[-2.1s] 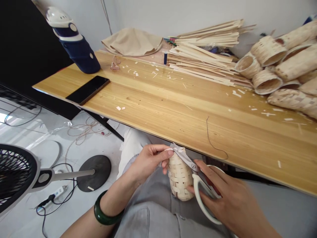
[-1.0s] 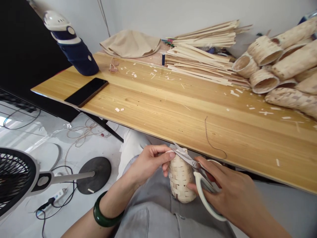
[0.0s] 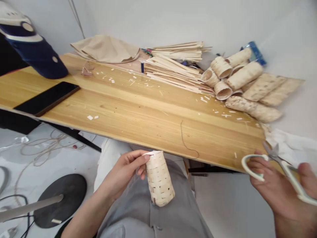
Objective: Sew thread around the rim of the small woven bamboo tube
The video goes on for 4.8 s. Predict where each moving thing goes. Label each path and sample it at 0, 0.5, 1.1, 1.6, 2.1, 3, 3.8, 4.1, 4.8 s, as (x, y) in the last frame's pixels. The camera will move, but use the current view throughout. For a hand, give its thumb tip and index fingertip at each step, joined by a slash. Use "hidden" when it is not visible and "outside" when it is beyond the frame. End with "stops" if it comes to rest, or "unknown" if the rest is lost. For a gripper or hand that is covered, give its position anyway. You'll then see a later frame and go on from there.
small woven bamboo tube: (159, 178) (159, 179) (157, 187) (153, 186) (154, 186) (154, 192) stops
white-handled scissors: (229, 158) (258, 149) (245, 149) stops
left hand: (153, 154)/(154, 161) (154, 154)/(154, 162) (147, 160)/(151, 162) (143, 157)/(151, 153) (141, 157)/(146, 158) (153, 161)/(163, 157) (159, 156)/(161, 167) (163, 160)/(162, 167) (161, 156)/(163, 163)

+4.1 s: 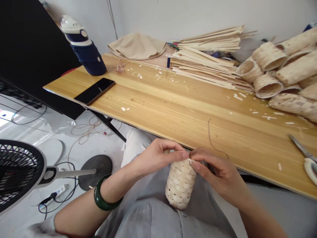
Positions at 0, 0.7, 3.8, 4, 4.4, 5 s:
small woven bamboo tube: (181, 183) (181, 183) (166, 174) (167, 175) (168, 177) (170, 178)
needle with brown thread: (211, 141) (211, 141) hidden hidden (177, 156) (180, 159)
left hand: (192, 154)/(189, 161) (190, 151)/(190, 158) (169, 152)/(168, 153) (170, 154)/(170, 155) (172, 158)/(172, 159) (176, 160)/(176, 160)

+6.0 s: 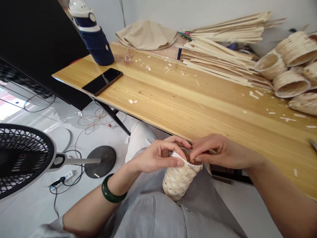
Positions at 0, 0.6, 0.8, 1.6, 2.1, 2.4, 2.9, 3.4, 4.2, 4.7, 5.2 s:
small woven bamboo tube: (180, 177) (180, 176) (180, 176) (170, 157) (177, 163) (178, 169) (173, 156) (166, 144) (162, 136) (151, 133) (181, 174)
needle with brown thread: (192, 165) (192, 162) (192, 161) (200, 150) (204, 144) (218, 130) (201, 140) (190, 149) hidden hidden hidden
left hand: (186, 165)/(189, 165) (186, 162)/(187, 161) (186, 161)/(187, 161) (172, 136)/(170, 140) (182, 143)/(181, 145) (187, 150)/(186, 150) (181, 146)/(181, 148) (175, 141)/(177, 144) (158, 120)/(157, 123) (147, 117)/(146, 121) (188, 153)/(184, 155)
right hand: (193, 161)/(195, 169) (190, 157)/(193, 163) (188, 156)/(188, 160) (243, 155)/(231, 150) (215, 144)/(210, 138) (192, 152)/(186, 153) (245, 166)/(237, 173) (207, 147)/(203, 154) unknown

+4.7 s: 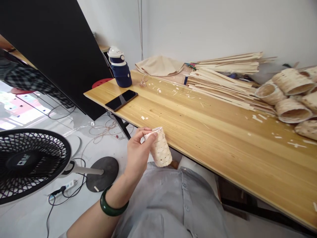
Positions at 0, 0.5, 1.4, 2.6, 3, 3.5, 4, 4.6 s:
small woven bamboo tube: (160, 147) (187, 190) (188, 192) (192, 196) (191, 195) (187, 185) (177, 164) (187, 177)
needle with brown thread: hidden hidden (199, 176) (203, 187) (203, 183) (208, 162) hidden hidden
left hand: (158, 133)/(157, 137) (193, 169)/(190, 171) (193, 170)/(194, 171) (200, 183)/(202, 181) (198, 178)/(200, 178) (191, 165)/(190, 166) (174, 147)/(174, 148) (186, 158)/(186, 160)

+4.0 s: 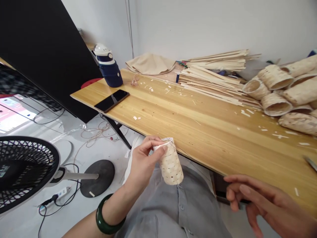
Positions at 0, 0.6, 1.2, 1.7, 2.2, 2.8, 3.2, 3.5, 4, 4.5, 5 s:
small woven bamboo tube: (170, 163) (180, 175) (177, 176) (174, 173) (183, 185) (179, 186) stops
left hand: (166, 146)/(166, 147) (179, 156)/(178, 158) (179, 159)/(179, 163) (174, 156)/(173, 159) (188, 164)/(188, 164) (175, 165)/(182, 162) (174, 159)/(179, 159) (168, 161)/(183, 162) (173, 162)/(182, 164) (182, 161)/(179, 167) (186, 167)/(181, 169)
right hand: (233, 181)/(220, 181) (207, 165)/(203, 161) (283, 195)/(255, 197) unknown

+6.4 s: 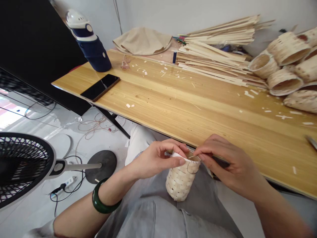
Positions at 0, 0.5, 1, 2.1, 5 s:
small woven bamboo tube: (181, 177) (182, 177) (182, 179) (177, 164) (191, 184)
needle with brown thread: (192, 165) (191, 167) (191, 170) (198, 147) hidden
left hand: (189, 163)/(187, 162) (188, 164)/(189, 165) (188, 166)/(190, 165) (178, 150)/(177, 153) (198, 162)/(199, 164)
right hand: (198, 155)/(193, 159) (196, 156)/(193, 163) (191, 159)/(192, 166) (216, 155)/(210, 152) unknown

